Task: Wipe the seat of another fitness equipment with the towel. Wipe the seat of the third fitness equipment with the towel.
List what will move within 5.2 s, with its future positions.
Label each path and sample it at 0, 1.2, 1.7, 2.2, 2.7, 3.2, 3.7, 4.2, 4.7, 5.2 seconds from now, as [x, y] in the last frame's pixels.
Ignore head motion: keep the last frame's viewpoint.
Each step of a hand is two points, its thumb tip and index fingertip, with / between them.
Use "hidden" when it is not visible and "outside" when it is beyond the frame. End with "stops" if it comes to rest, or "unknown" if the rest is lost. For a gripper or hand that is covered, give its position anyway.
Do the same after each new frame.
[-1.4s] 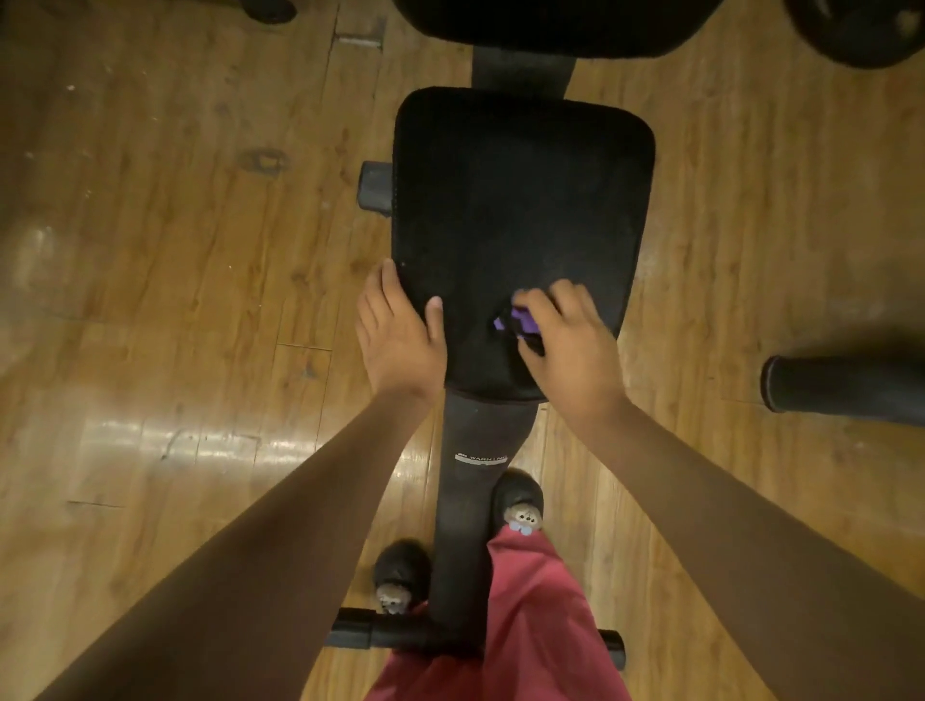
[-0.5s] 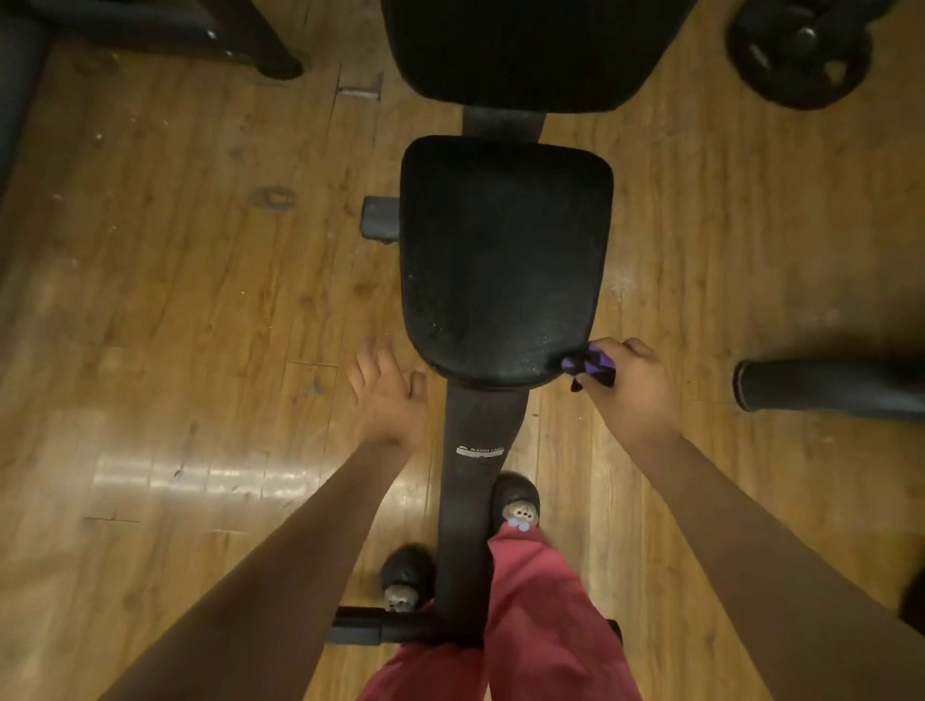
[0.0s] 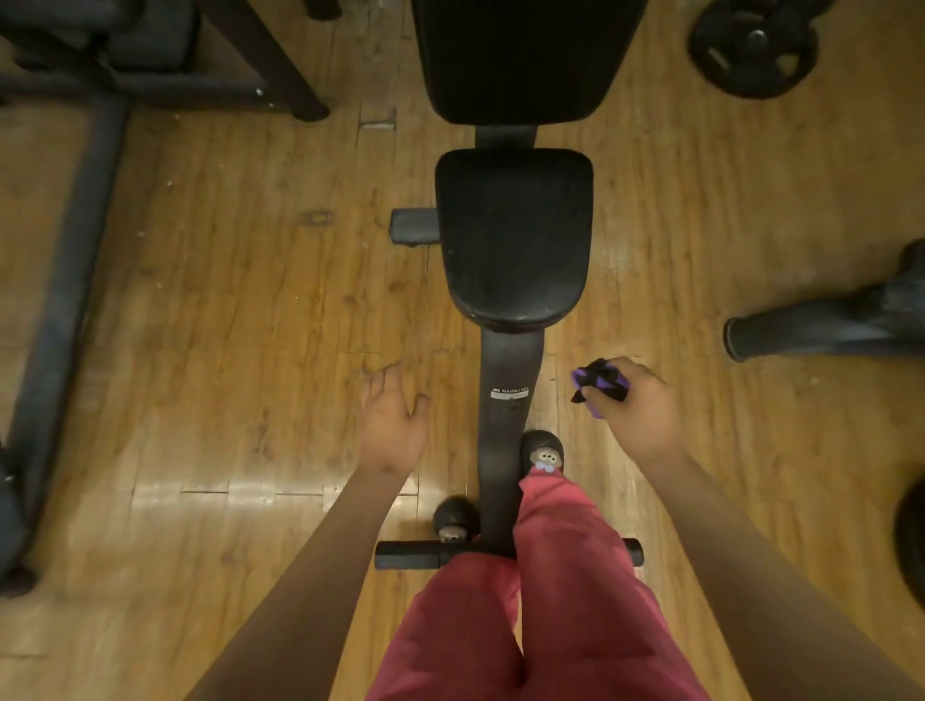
purple and black towel: [598, 383] [438, 269] [540, 339] [672, 407] [874, 563] outside outside outside outside outside
left hand: [419, 389]/[401, 359] [436, 376]/[426, 370] [464, 447]/[462, 436] [532, 536]/[534, 529] [684, 582]/[699, 573] outside outside outside outside outside
right hand: [585, 391]/[593, 375] [442, 272]/[433, 256] [552, 339]/[536, 325] [675, 420]/[670, 395] [863, 582]/[866, 550] outside outside outside outside outside

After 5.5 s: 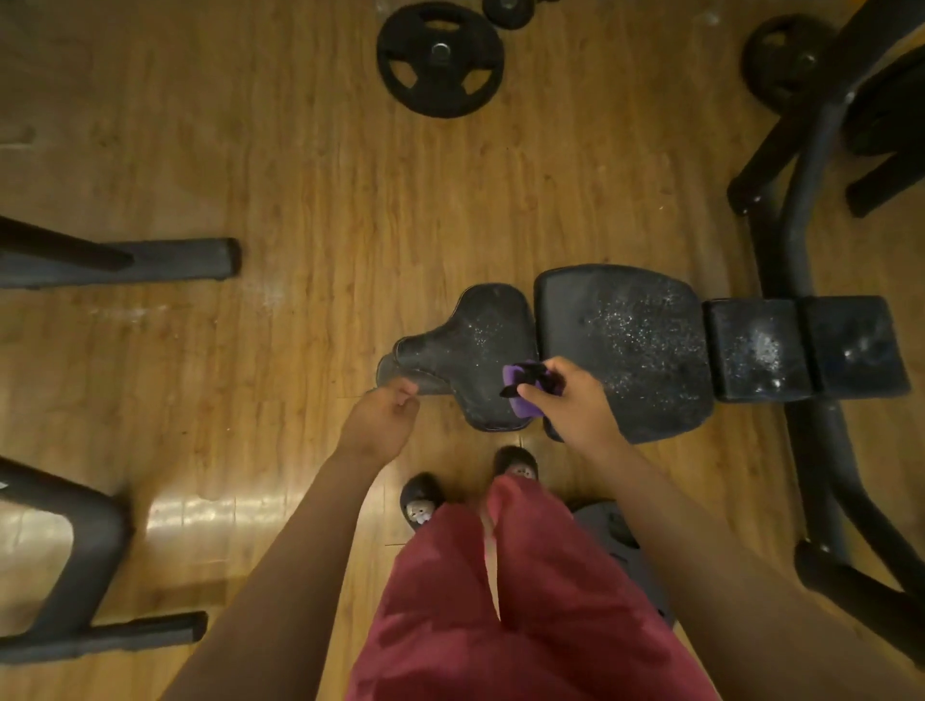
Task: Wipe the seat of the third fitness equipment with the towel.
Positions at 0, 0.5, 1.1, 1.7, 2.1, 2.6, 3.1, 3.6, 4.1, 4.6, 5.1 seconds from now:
purple and black towel: [529, 387] [505, 373] [438, 358] [389, 340] [395, 347] [383, 351] [380, 348] [380, 358] [393, 378] stops
left hand: [411, 399]/[420, 400] [432, 414]/[427, 415] [418, 399]/[412, 393] [421, 360]/[405, 357] [413, 362]/[400, 361] [391, 358]/[377, 342] [388, 353]/[377, 345] [388, 361]/[372, 350] [397, 378]/[388, 378] [401, 377]/[391, 376] [408, 378]/[393, 376]
right hand: [521, 389]/[535, 386] [496, 372]/[506, 367] [434, 359]/[436, 352] [386, 345]/[382, 344] [395, 355]/[389, 349] [387, 362]/[375, 345] [413, 373]/[407, 342] [411, 370]/[406, 341] [409, 371]/[402, 337] [409, 370]/[404, 339] [410, 375]/[405, 347]

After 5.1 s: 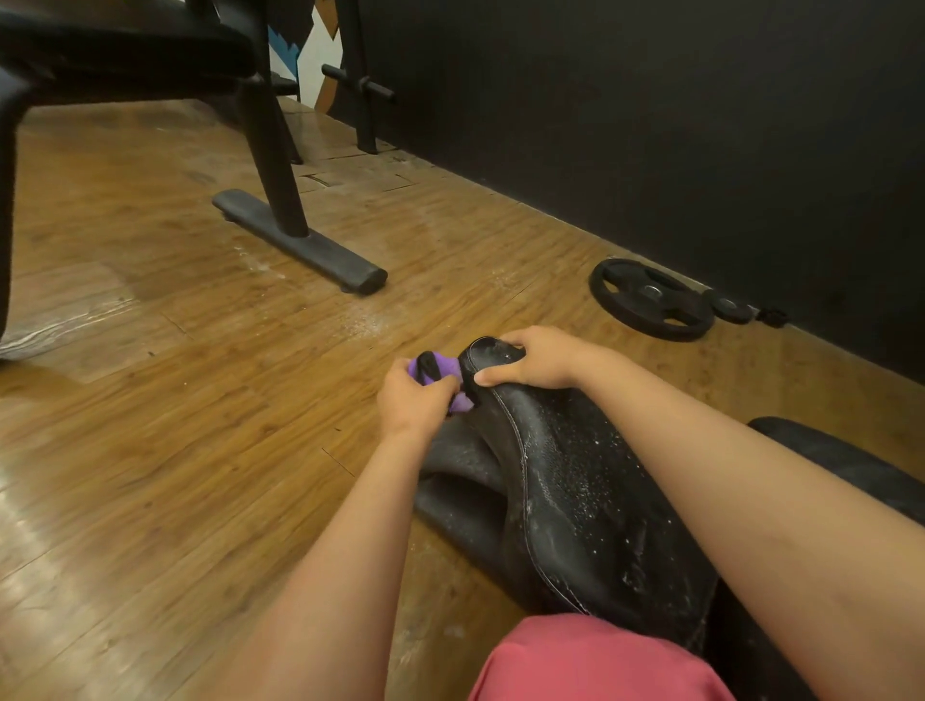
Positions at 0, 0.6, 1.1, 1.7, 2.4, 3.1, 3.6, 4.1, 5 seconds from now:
purple and black towel: [438, 379] [451, 388] [466, 384] [472, 384] [477, 440] [482, 470] [486, 472] [491, 486] [448, 334]
left hand: [463, 384]/[441, 376] [465, 389]/[448, 382] [482, 387]/[466, 376] [487, 385]/[475, 377] [502, 450]/[492, 443] [499, 478]/[501, 474] [501, 484]/[504, 480] [506, 508]/[511, 491] [456, 345]/[458, 329]
right hand: [472, 377]/[489, 355] [473, 375]/[481, 359] [487, 348]/[489, 353] [497, 378]/[505, 342] [497, 377]/[497, 364] [496, 377]/[503, 358] [497, 378]/[506, 357] [493, 377]/[506, 351] [492, 375]/[497, 352]

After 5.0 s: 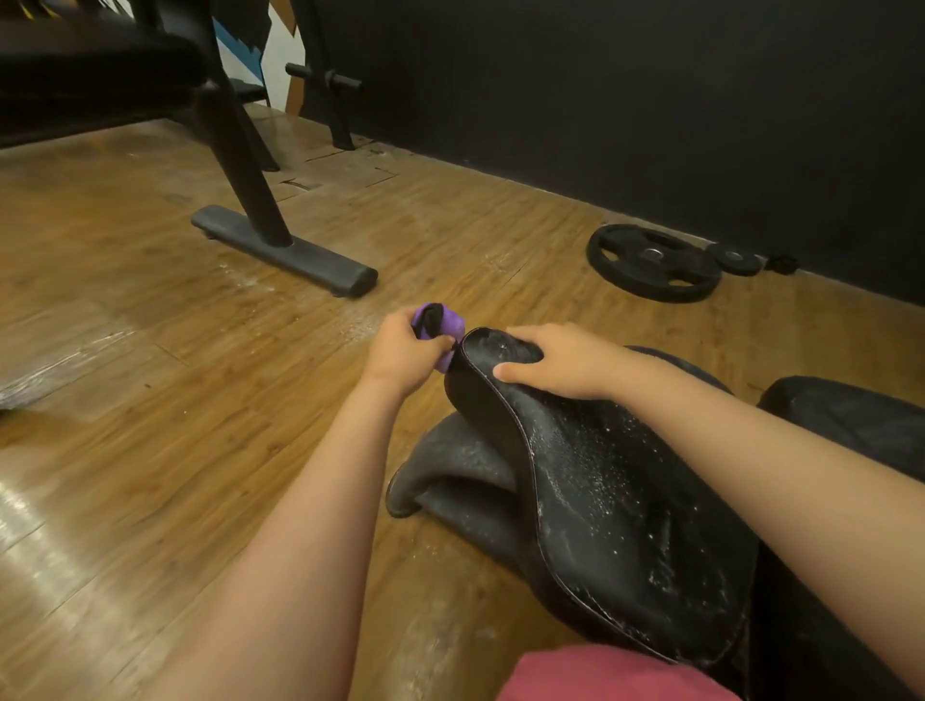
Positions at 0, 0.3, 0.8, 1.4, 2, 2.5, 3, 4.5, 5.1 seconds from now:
purple and black towel: [438, 331] [455, 310] [494, 307] [532, 335] [550, 343] [570, 347] [586, 343] [762, 381] [782, 618]
left hand: [448, 342]/[447, 324] [472, 329]/[449, 305] [468, 309]/[467, 308] [461, 313]/[471, 331] [466, 309]/[477, 331] [469, 311]/[475, 343] [482, 322]/[490, 333] [474, 335]/[456, 337] [567, 506]/[546, 502]
right hand: [488, 370]/[492, 343] [467, 298]/[472, 257] [477, 314]/[496, 298] [523, 339]/[512, 342] [540, 351]/[522, 356] [562, 360]/[548, 364] [580, 352]/[568, 354] [746, 379]/[731, 367] [752, 608]/[770, 584]

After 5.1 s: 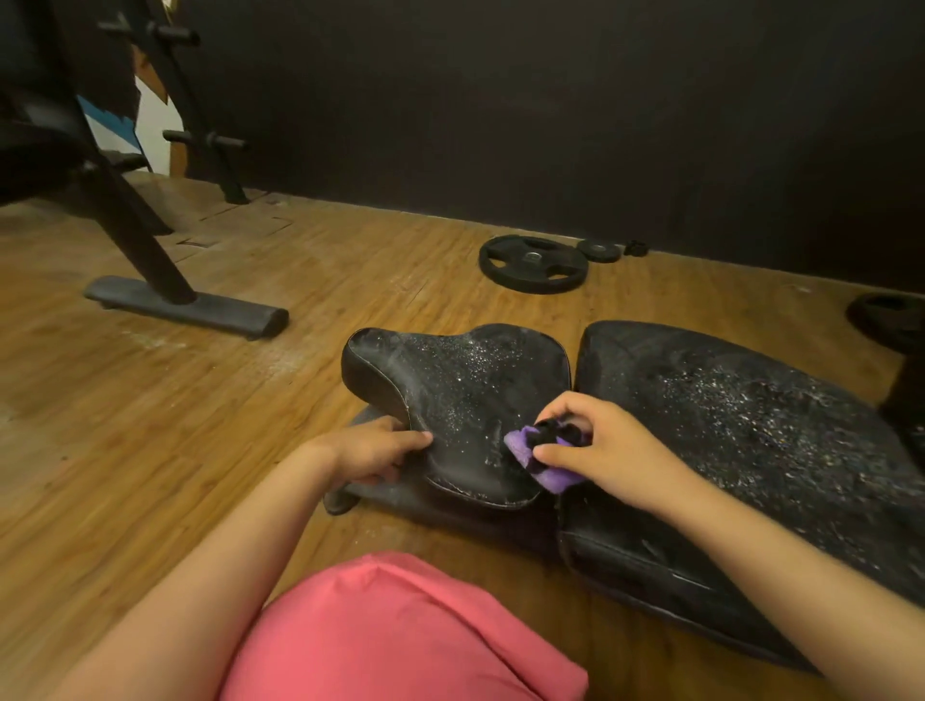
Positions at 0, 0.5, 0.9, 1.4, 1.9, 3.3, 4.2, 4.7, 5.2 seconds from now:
purple and black towel: [546, 452] [471, 575] [466, 542] [422, 523] [455, 532] [413, 462] [435, 341] [370, 363] [384, 379]
left hand: [430, 434]/[422, 440] [426, 458]/[422, 448] [433, 450]/[422, 450] [417, 439]/[418, 452] [405, 436]/[406, 452] [379, 435]/[408, 466] [414, 393]/[412, 432] [396, 394]/[399, 418] [397, 395]/[398, 415]
right hand: [532, 453]/[537, 435] [463, 569]/[471, 562] [459, 530]/[459, 520] [416, 510]/[414, 501] [453, 523]/[450, 516] [413, 484]/[414, 464] [424, 343]/[419, 329] [370, 365]/[347, 352] [389, 387]/[365, 378]

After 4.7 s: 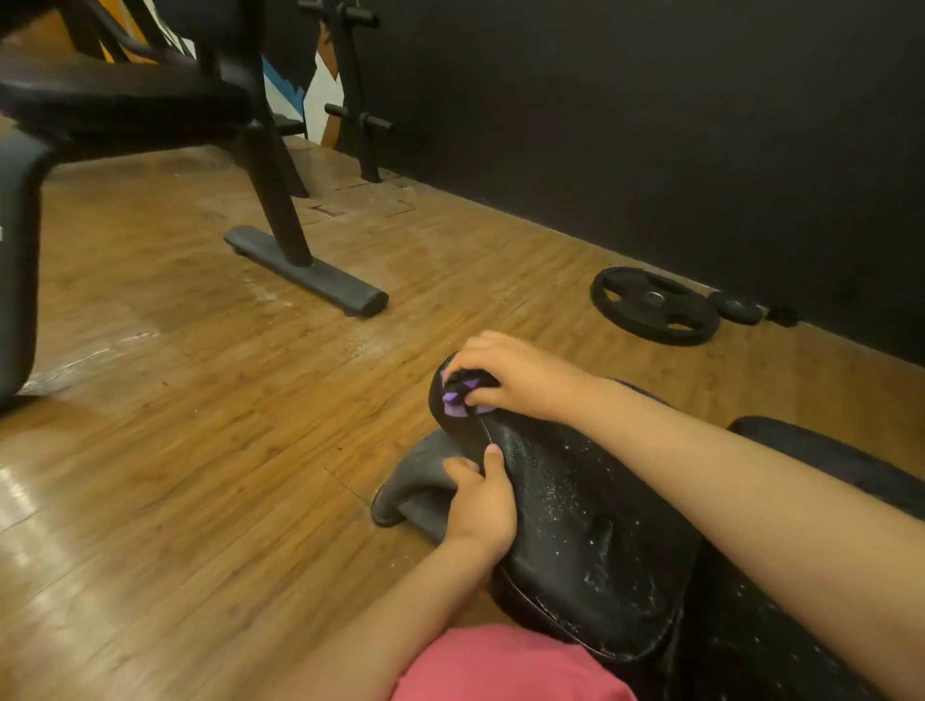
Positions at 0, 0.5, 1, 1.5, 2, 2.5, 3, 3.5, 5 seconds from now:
purple and black towel: [467, 395] [479, 420] [482, 341] [494, 349] [573, 381] [505, 347] [593, 393] [618, 394] [688, 423]
right hand: [466, 398]/[444, 375] [482, 432]/[458, 413] [482, 354]/[471, 336] [494, 360]/[477, 341] [574, 397]/[558, 379] [515, 356]/[494, 346] [595, 400]/[577, 390] [622, 401]/[604, 394] [686, 435]/[672, 424]

